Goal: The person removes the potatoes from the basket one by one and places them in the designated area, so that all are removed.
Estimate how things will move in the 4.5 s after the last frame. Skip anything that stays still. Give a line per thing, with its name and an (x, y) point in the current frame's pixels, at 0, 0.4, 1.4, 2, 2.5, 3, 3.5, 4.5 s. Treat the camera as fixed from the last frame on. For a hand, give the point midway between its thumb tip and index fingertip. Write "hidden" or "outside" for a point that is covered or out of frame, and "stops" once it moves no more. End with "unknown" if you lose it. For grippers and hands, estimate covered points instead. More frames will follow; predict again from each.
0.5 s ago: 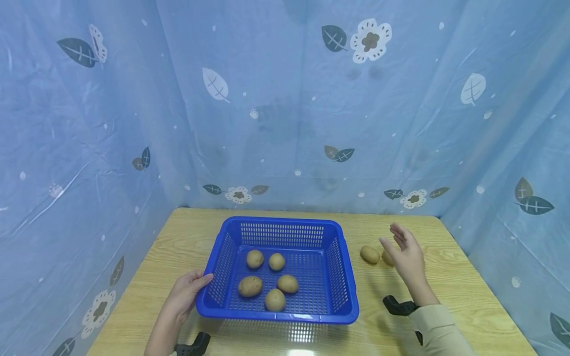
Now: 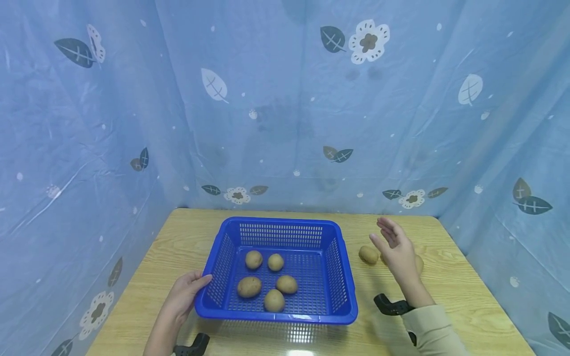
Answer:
right hand: (380, 226) (359, 225) (312, 226) (293, 225) (288, 240) (287, 259) (289, 275) (285, 285)

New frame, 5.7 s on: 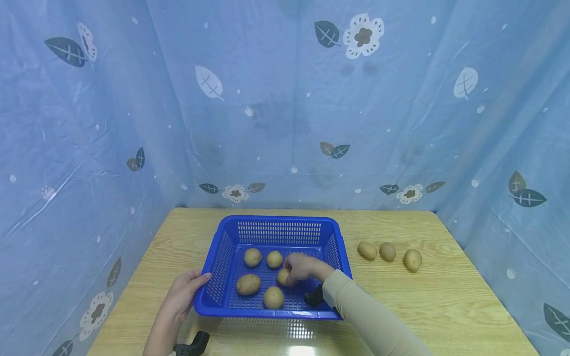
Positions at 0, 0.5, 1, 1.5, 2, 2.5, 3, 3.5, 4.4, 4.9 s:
oval yellow-brown potato: (287, 278) (286, 270) (285, 260) (285, 243) (290, 225) (293, 222) (302, 216) (319, 215) (367, 221) (384, 233)
right hand: (287, 280) (285, 274) (284, 264) (283, 245) (290, 224) (293, 220) (303, 215) (320, 215) (371, 220) (388, 233)

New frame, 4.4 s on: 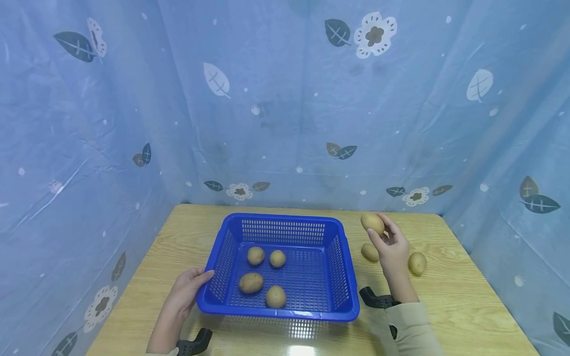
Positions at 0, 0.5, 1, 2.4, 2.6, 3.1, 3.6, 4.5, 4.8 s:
oval yellow-brown potato: (372, 222) (388, 234) (400, 248) (436, 259) (438, 262) (439, 264) stops
right hand: (376, 222) (393, 235) (406, 247) (444, 257) (446, 259) (449, 262) stops

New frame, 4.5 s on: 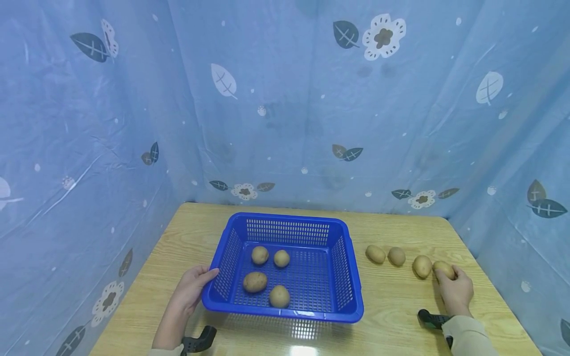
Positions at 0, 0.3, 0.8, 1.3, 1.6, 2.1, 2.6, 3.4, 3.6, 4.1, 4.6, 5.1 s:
right hand: (453, 268) (452, 268) (455, 268) (456, 262) (453, 256) (433, 241) (408, 234) (378, 227) (370, 226) (348, 222) (323, 222) (301, 218)

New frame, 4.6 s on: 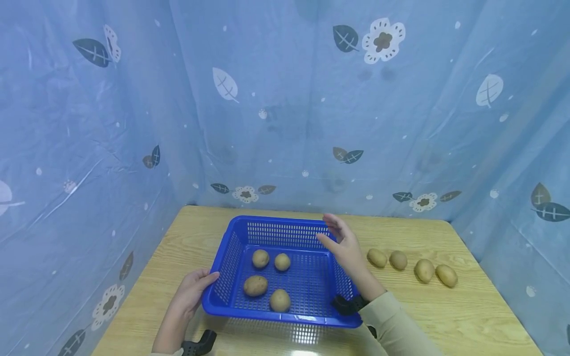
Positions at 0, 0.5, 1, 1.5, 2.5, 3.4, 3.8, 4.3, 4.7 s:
right hand: (323, 225) (302, 221) (290, 222) (287, 234) (283, 259) (282, 263) (282, 264) (281, 260) (278, 259)

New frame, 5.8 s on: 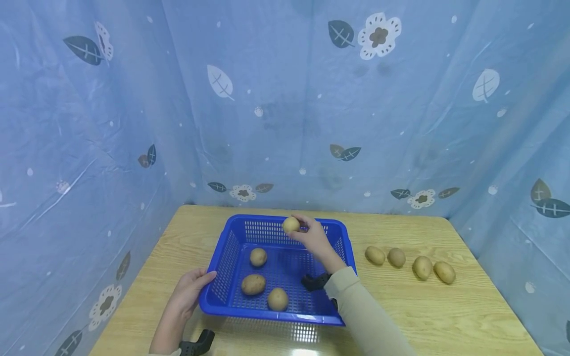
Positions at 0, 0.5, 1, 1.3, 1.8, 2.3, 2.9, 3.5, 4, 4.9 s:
small round yellow potato: (291, 225) (306, 218) (323, 217) (336, 216) (365, 221) (380, 234) (381, 256) (378, 268) (376, 274) (377, 278)
right hand: (291, 224) (306, 217) (323, 216) (338, 215) (368, 219) (383, 232) (384, 252) (382, 266) (381, 273) (381, 276)

